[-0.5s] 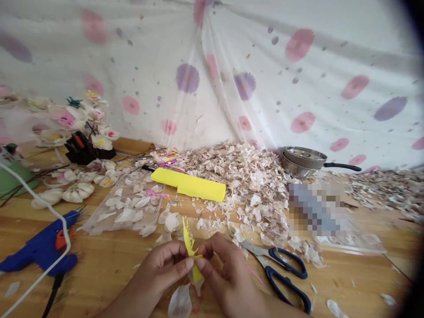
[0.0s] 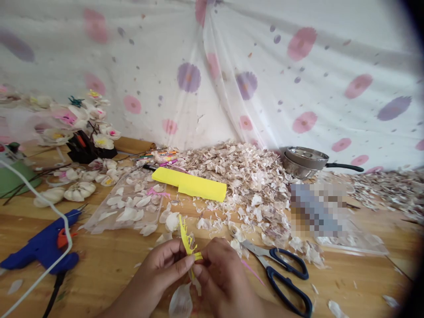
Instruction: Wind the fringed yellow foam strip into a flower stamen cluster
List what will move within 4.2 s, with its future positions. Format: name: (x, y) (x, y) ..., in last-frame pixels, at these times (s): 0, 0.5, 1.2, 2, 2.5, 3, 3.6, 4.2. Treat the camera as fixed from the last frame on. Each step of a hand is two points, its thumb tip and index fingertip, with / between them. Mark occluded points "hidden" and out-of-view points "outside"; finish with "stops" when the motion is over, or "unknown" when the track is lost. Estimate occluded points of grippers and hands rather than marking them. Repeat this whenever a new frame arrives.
fringed yellow foam strip: (189, 253) (189, 256) (189, 257) (191, 264) (185, 270) (190, 254) (190, 256) (187, 268)
left hand: (198, 255)/(197, 259) (197, 256)/(198, 256) (196, 258)/(200, 259) (195, 265)/(198, 266) (195, 264)/(198, 273) (196, 255)/(196, 257) (195, 258)/(196, 261) (198, 266)/(198, 273)
right hand: (197, 264)/(200, 278) (202, 265)/(195, 264) (196, 260)/(190, 265) (202, 257)/(201, 273) (201, 258)/(206, 278) (199, 260)/(193, 261) (200, 257)/(200, 268) (205, 268)/(206, 281)

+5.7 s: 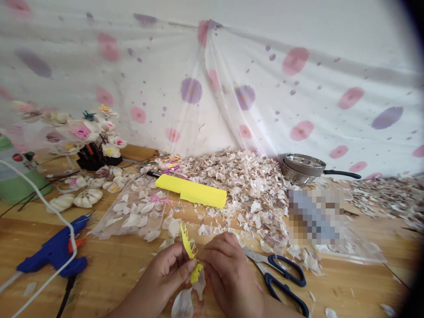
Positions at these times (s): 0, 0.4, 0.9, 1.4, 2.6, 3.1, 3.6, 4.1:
fringed yellow foam strip: (191, 256) (193, 282) (193, 257) (195, 257) (193, 256) (196, 259) (199, 265) (201, 268)
left hand: (199, 259)/(196, 267) (196, 272)/(197, 280) (199, 262)/(198, 264) (200, 260)/(195, 268) (198, 259)/(196, 259) (201, 264)/(194, 274) (200, 268)/(196, 278) (199, 271)/(194, 284)
right hand: (204, 259)/(195, 264) (204, 267)/(208, 279) (203, 264)/(195, 268) (204, 257)/(203, 269) (205, 263)/(195, 264) (204, 260)/(204, 274) (199, 263)/(205, 282) (198, 263)/(208, 280)

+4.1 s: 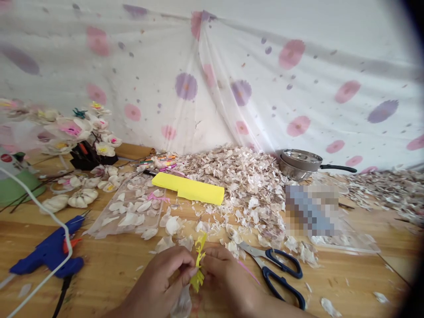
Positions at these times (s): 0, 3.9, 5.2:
fringed yellow foam strip: (198, 263) (177, 264) (183, 255)
left hand: (196, 267)/(192, 279) (196, 266)/(191, 269) unknown
right hand: (195, 259)/(205, 276) (197, 261)/(199, 273) (205, 256)/(203, 264)

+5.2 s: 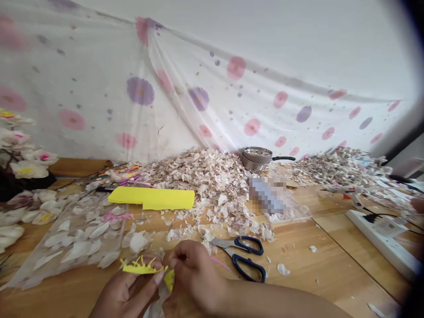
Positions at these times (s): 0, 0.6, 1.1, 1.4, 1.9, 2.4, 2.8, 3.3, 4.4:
fringed yellow foam strip: (150, 269) (140, 262) (145, 267) (149, 268) (151, 271) (149, 278) (147, 273) (149, 273) (150, 276)
right hand: (175, 263)/(173, 272) (153, 291)/(152, 299) (172, 265)/(165, 280) (169, 261)/(170, 267) (164, 268)/(170, 276) (162, 268)/(175, 283) (165, 271)/(155, 283) (165, 267)/(167, 284) (166, 267)/(166, 285)

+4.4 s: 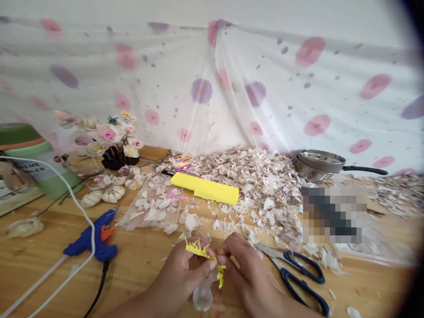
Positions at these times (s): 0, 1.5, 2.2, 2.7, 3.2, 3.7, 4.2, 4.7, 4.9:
fringed yellow foam strip: (206, 255) (210, 283) (205, 250) (200, 251) (204, 275) (209, 256) (212, 246) (214, 248) (211, 246)
left hand: (215, 259)/(212, 261) (216, 275)/(227, 273) (214, 252)/(211, 256) (212, 252)/(210, 259) (214, 266)/(222, 272) (222, 259)/(219, 268) (220, 251)/(217, 260) (220, 252)/(218, 260) (220, 255)/(219, 260)
right hand: (221, 254)/(221, 271) (215, 253)/(228, 278) (219, 251)/(216, 263) (219, 250)/(218, 265) (223, 256)/(230, 283) (236, 246)/(229, 277) (219, 258)/(216, 274) (221, 256)/(216, 269) (220, 259)/(216, 269)

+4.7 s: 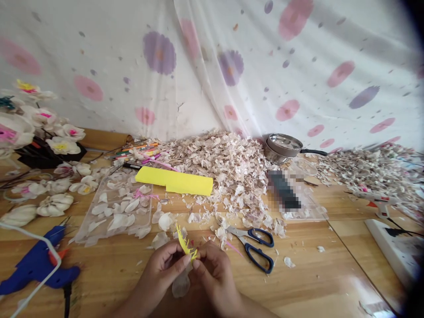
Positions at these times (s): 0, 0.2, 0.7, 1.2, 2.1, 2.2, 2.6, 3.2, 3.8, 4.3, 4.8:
fringed yellow foam strip: (187, 251) (185, 249) (187, 251) (188, 251) (187, 250) (186, 250) (185, 250) (179, 254) (180, 257) (183, 254) (184, 251)
right hand: (194, 260)/(191, 267) (193, 262)/(191, 267) (196, 261)/(193, 251) (196, 261)/(194, 269) (198, 255)/(198, 267) (199, 254)/(198, 266) (192, 263)/(191, 271) (192, 259)/(187, 262) (194, 260)/(195, 263) (197, 260)/(201, 264) (194, 258)/(196, 263)

